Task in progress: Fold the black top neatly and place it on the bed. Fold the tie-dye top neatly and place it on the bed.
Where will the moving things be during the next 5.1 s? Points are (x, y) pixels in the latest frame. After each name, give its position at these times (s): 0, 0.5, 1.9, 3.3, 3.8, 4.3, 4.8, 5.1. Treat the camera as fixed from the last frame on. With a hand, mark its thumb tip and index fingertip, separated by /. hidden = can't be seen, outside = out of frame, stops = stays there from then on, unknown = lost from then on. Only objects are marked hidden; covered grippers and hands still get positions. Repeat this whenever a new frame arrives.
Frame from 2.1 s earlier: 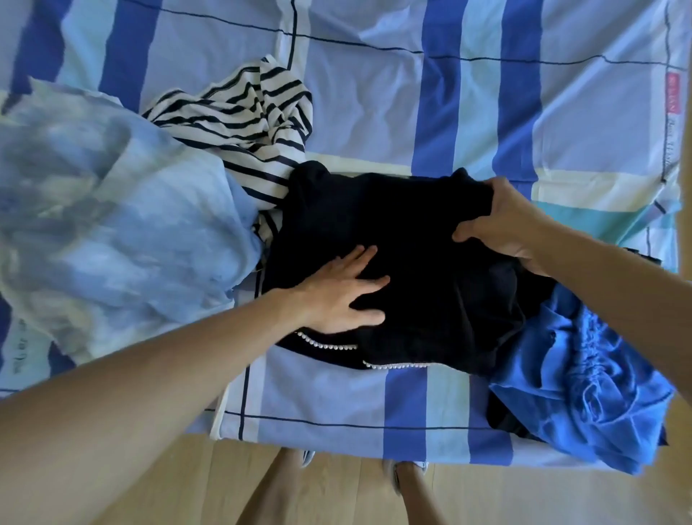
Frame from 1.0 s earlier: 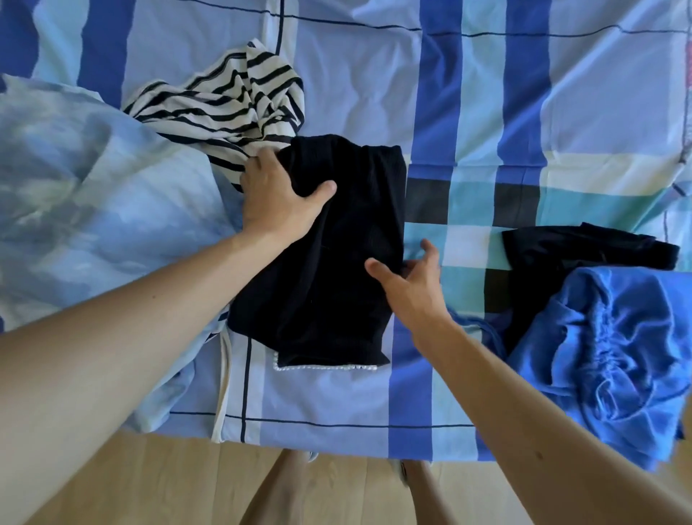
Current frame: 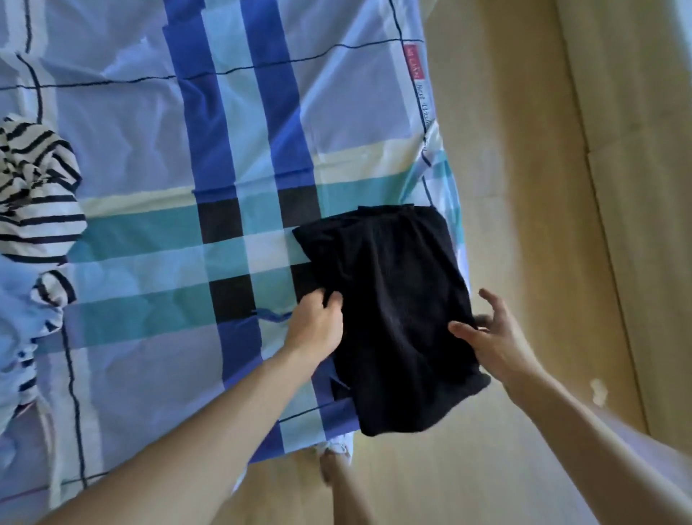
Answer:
black top: (398, 316) (412, 315) (160, 273) hidden hidden hidden hidden hidden
blue and white tie-dye top: (17, 330) (17, 330) outside hidden hidden hidden hidden hidden
left hand: (336, 293)/(341, 297) (345, 225)/(337, 241) outside unknown
right hand: (450, 323)/(474, 285) (435, 222)/(438, 221) outside unknown

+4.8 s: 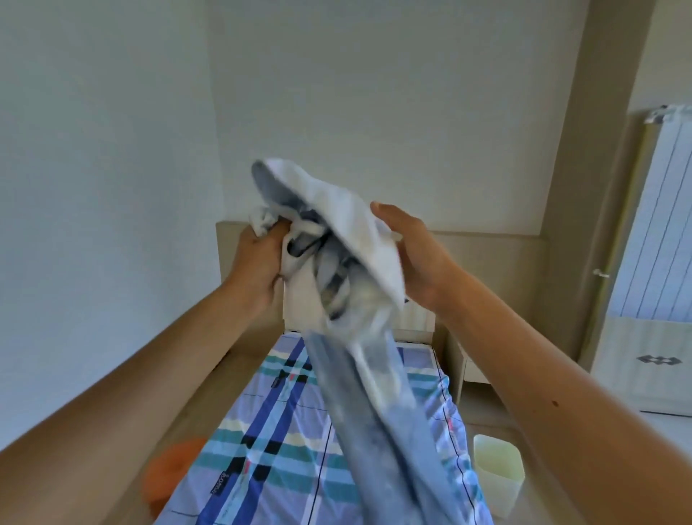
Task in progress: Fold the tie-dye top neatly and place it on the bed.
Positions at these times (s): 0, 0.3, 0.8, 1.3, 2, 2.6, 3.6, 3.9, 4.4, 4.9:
blue and white tie-dye top: (362, 363) (342, 372) (315, 376) (326, 412) (443, 430) (375, 447) (354, 425) (347, 405) (334, 428) (345, 390)
left hand: (293, 219)/(300, 224) (319, 202)/(334, 222) (224, 205)/(245, 213) (206, 216)/(211, 233) (390, 385)/(391, 385) (342, 317)/(335, 287) (366, 281)/(369, 276) (346, 308)/(361, 270) (324, 347)/(340, 318) (339, 282)/(346, 268)
right hand: (364, 212)/(353, 235) (341, 279)/(355, 245) (378, 233)/(390, 220) (454, 286)/(431, 286) (449, 216)/(429, 215) (543, 370)/(479, 305) (352, 276)/(342, 294) (367, 270)/(366, 294) (365, 343)/(358, 317) (374, 278)/(372, 271)

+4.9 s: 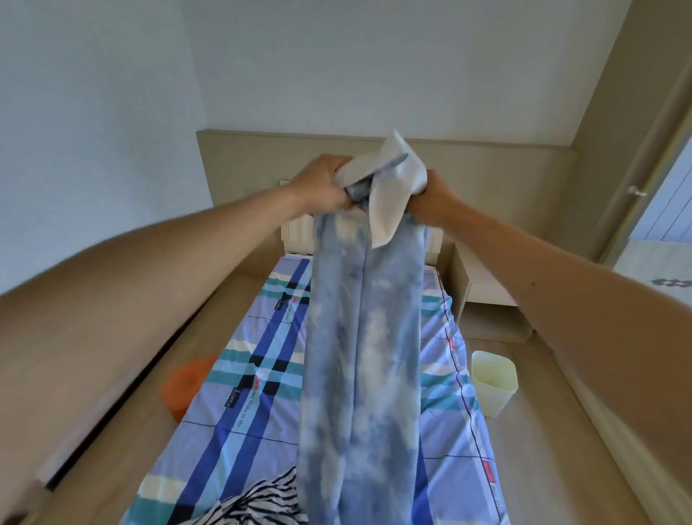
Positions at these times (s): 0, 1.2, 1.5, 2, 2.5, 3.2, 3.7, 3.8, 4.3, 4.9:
blue and white tie-dye top: (362, 346) (373, 523) outside outside outside outside outside outside outside outside
left hand: (354, 212)/(362, 191) outside (357, 485)/(348, 443) outside outside outside/(359, 508) outside outside outside outside
right hand: (398, 204)/(397, 195) outside (389, 502)/(404, 475) outside outside outside/(403, 509) (380, 512)/(403, 483) (373, 515)/(380, 498) (374, 523)/outside outside

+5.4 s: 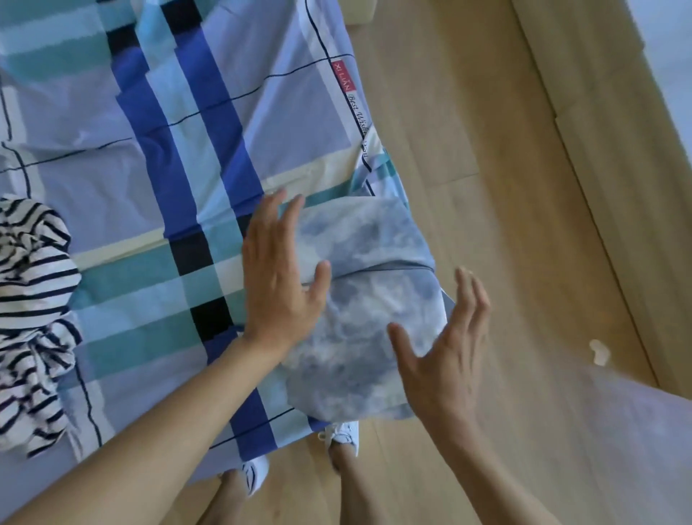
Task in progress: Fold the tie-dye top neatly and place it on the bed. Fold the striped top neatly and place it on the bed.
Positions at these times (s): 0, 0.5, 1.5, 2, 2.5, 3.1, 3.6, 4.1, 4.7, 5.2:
blue and white tie-dye top: (362, 303) (358, 308) (334, 264) (334, 264) (334, 264) (334, 264) hidden hidden hidden hidden
black and white striped top: (35, 319) (35, 319) outside outside outside hidden hidden hidden hidden hidden
left hand: (327, 255)/(297, 198) (366, 306)/(362, 253) (25, 364)/outside outside outside unknown
right hand: (391, 323)/(462, 271) (342, 354)/(400, 298) (73, 342)/(86, 284) (13, 362)/(32, 300) outside unknown

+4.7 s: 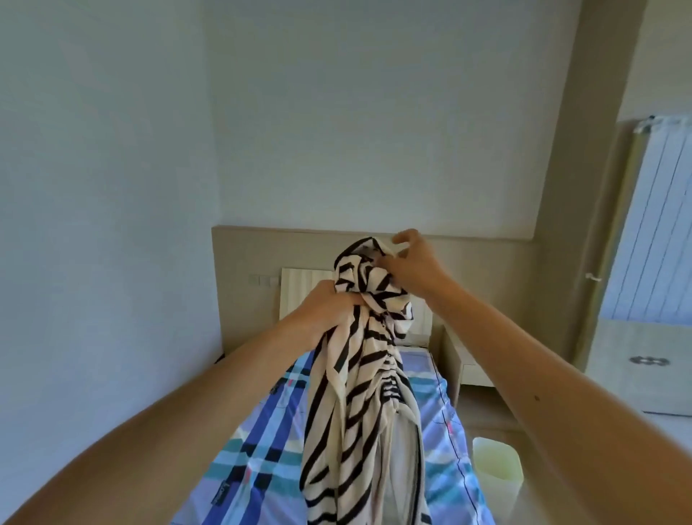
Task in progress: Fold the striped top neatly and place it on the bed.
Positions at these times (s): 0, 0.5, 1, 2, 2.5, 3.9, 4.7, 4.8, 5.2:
black and white striped top: (359, 395) (342, 402) (343, 398) (329, 371) (331, 375) (303, 388) (353, 386) (361, 393) (361, 398)
left hand: (371, 300)/(370, 296) (352, 271)/(358, 279) (345, 252)/(331, 238) (299, 185)/(306, 215) (288, 241)/(288, 237) (221, 206)/(220, 227) (371, 251)/(363, 257) (376, 237)/(369, 260) (388, 214)/(372, 234)
right hand: (374, 259)/(388, 246) (346, 329)/(354, 316) (341, 255)/(333, 268) (382, 318)/(377, 320) (383, 247)/(380, 258) (420, 288)/(419, 288) (357, 222)/(365, 228) (373, 224)/(380, 232) (371, 289)/(355, 302)

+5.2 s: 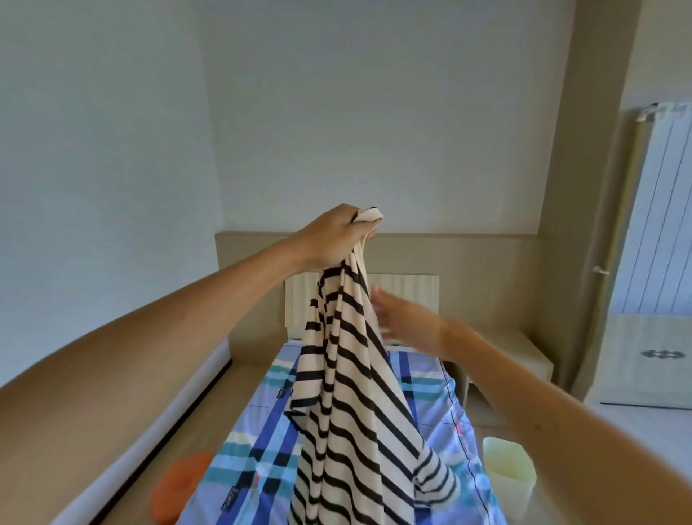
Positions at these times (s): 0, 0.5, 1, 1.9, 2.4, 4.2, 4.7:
black and white striped top: (355, 406) (307, 389) (312, 380) (308, 391) (307, 406) (311, 438) (290, 488)
left hand: (377, 218)/(361, 239) (329, 203)/(314, 223) (324, 218)/(296, 234) (240, 231)/(233, 246) (197, 243)/(194, 261) (182, 278)/(176, 294) (172, 330)/(182, 353)
right hand: (364, 293)/(350, 307) (322, 362)/(311, 363) (334, 320)/(314, 334) (420, 294)/(426, 268) (416, 274)/(435, 283) (419, 295)/(421, 303) unknown

